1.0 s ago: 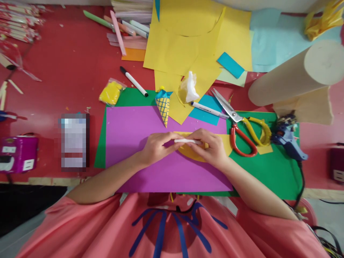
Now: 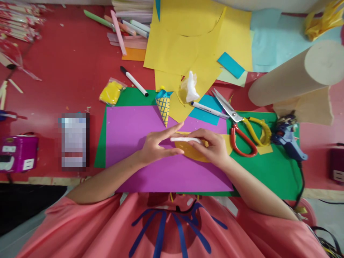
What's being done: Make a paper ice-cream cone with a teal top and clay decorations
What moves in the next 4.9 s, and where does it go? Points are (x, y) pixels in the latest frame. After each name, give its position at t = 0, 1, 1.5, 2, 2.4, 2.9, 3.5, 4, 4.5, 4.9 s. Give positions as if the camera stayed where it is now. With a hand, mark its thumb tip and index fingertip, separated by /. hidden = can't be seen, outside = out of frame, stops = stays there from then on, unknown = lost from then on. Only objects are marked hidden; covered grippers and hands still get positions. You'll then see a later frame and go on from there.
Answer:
white clay strip: (185, 139) (184, 138) (186, 139) (184, 140) (184, 140) (180, 140) (179, 139) (181, 138) (179, 133) (162, 101)
left hand: (185, 153)/(188, 126) (183, 141)/(181, 137) (187, 153)/(186, 135) (185, 145)/(184, 138) (184, 143)/(183, 140) (184, 144)/(185, 138) (184, 142)/(184, 138) (183, 141)/(183, 137) (180, 136)/(179, 127) (155, 102)/(150, 99)
right hand: (188, 141)/(186, 139) (187, 143)/(187, 135) (190, 139)/(188, 137) (189, 142)/(187, 139) (187, 145)/(187, 136) (187, 143)/(186, 139) (185, 148)/(185, 134) (186, 145)/(185, 132) (185, 135)/(183, 131) (176, 101)/(174, 101)

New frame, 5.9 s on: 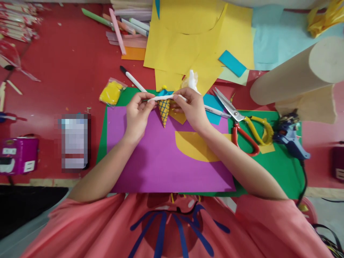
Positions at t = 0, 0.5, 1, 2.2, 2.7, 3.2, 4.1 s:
white clay strip: (166, 97) (178, 117) (181, 121) (184, 128) (185, 129) stops
paper ice-cream cone with teal top: (164, 107) (178, 119) (181, 123) (183, 125) (184, 125) (185, 127) (186, 124)
left hand: (156, 100)/(153, 98) (169, 119)/(167, 116) (173, 123)/(171, 120) (176, 133)/(178, 131) (177, 135)/(180, 131) (176, 137)/(177, 132) (171, 127)/(176, 122)
right hand: (172, 95)/(175, 98) (191, 113)/(191, 114) (193, 117)/(191, 114) (188, 126)/(190, 116) (189, 125)/(189, 117) (194, 127)/(191, 118) (189, 131)/(195, 118)

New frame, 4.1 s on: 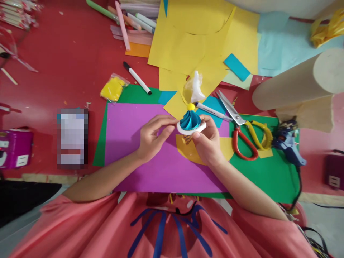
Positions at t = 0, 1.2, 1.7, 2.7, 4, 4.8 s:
white clay strip: (189, 133) (180, 130) (169, 125) (188, 125) (178, 129) (155, 131)
paper ice-cream cone with teal top: (190, 125) (180, 126) (177, 128) (175, 117) (165, 114) (165, 114)
purple paper sheet: (170, 148) (170, 148) (170, 148) (170, 148) (170, 148) (176, 154)
yellow paper semicircle: (200, 152) (200, 152) (200, 152) (200, 152) (200, 152) (207, 157)
left hand: (174, 128)/(179, 123) (176, 125)/(183, 115) (171, 116)/(185, 120) (175, 126)/(177, 109) (177, 130)/(173, 131) (176, 154)/(180, 135)
right hand: (192, 133)/(198, 120) (187, 138)/(189, 134) (189, 133)/(193, 127) (201, 127)/(199, 125) (185, 138)/(185, 125) (190, 163)/(190, 142)

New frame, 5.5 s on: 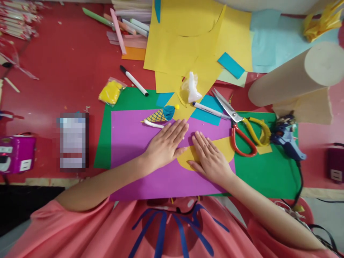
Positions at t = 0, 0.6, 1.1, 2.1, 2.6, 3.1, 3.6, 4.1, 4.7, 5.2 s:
white clay strip: (159, 126) (160, 127) (160, 138) (167, 137) (167, 140) (163, 131) (170, 130) (170, 129) (164, 130) (164, 132)
purple paper sheet: (173, 154) (171, 150) (170, 149) (171, 149) (172, 149) (166, 144) (168, 143) stops
left hand: (184, 147)/(187, 127) (184, 153)/(187, 132) (157, 152)/(163, 137) (166, 154)/(166, 134) (166, 161)/(168, 142) (161, 150)/(164, 133) (168, 144)/(169, 124) (169, 142)/(168, 120) (188, 138)/(189, 115) (188, 138)/(190, 116)
right hand: (187, 162)/(193, 136) (186, 158)/(191, 134) (188, 157)/(191, 134) (174, 160)/(169, 143) (169, 169)/(169, 143) (178, 149)/(173, 137) (178, 148)/(184, 121) (179, 148)/(187, 120) (191, 142)/(198, 115) unknown

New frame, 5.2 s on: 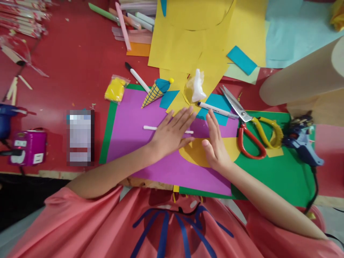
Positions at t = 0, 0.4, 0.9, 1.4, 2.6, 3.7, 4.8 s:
white clay strip: (168, 130) (163, 140) (164, 144) (173, 131) (168, 129) (209, 134) (209, 121)
left hand: (192, 137)/(195, 114) (196, 159)/(195, 132) (201, 157)/(201, 132) (182, 135)/(192, 113) (158, 139)/(166, 112) (184, 134)/(181, 130) (164, 95)/(158, 84)

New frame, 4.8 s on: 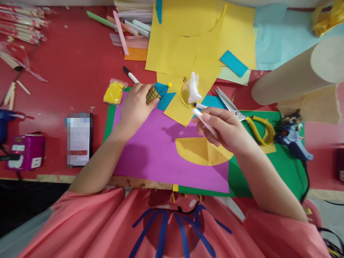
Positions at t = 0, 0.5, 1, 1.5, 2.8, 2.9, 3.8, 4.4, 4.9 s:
white clay strip: (204, 120) (199, 101) (181, 111) (182, 115) (178, 109) (177, 110) (172, 115) stops
paper ice-cream cone with teal top: (156, 92) (179, 111) (177, 114) (178, 115) (175, 114) (174, 114) (171, 117) (171, 116) (168, 116)
left hand: (162, 98)/(155, 87) (181, 111)/(180, 108) (183, 118)/(175, 110) (184, 119)/(176, 110) (171, 106)/(174, 111) (170, 105)/(174, 111) (169, 107)/(177, 113) (165, 101)/(174, 110) (165, 99)/(171, 109)
right hand: (201, 114)/(196, 124) (195, 95)/(200, 110) (181, 111)/(189, 120) (182, 115)/(190, 124) (184, 112)/(185, 116) (184, 112)/(185, 117) (176, 116)/(184, 124) (179, 116)/(181, 120) (175, 119)/(177, 122)

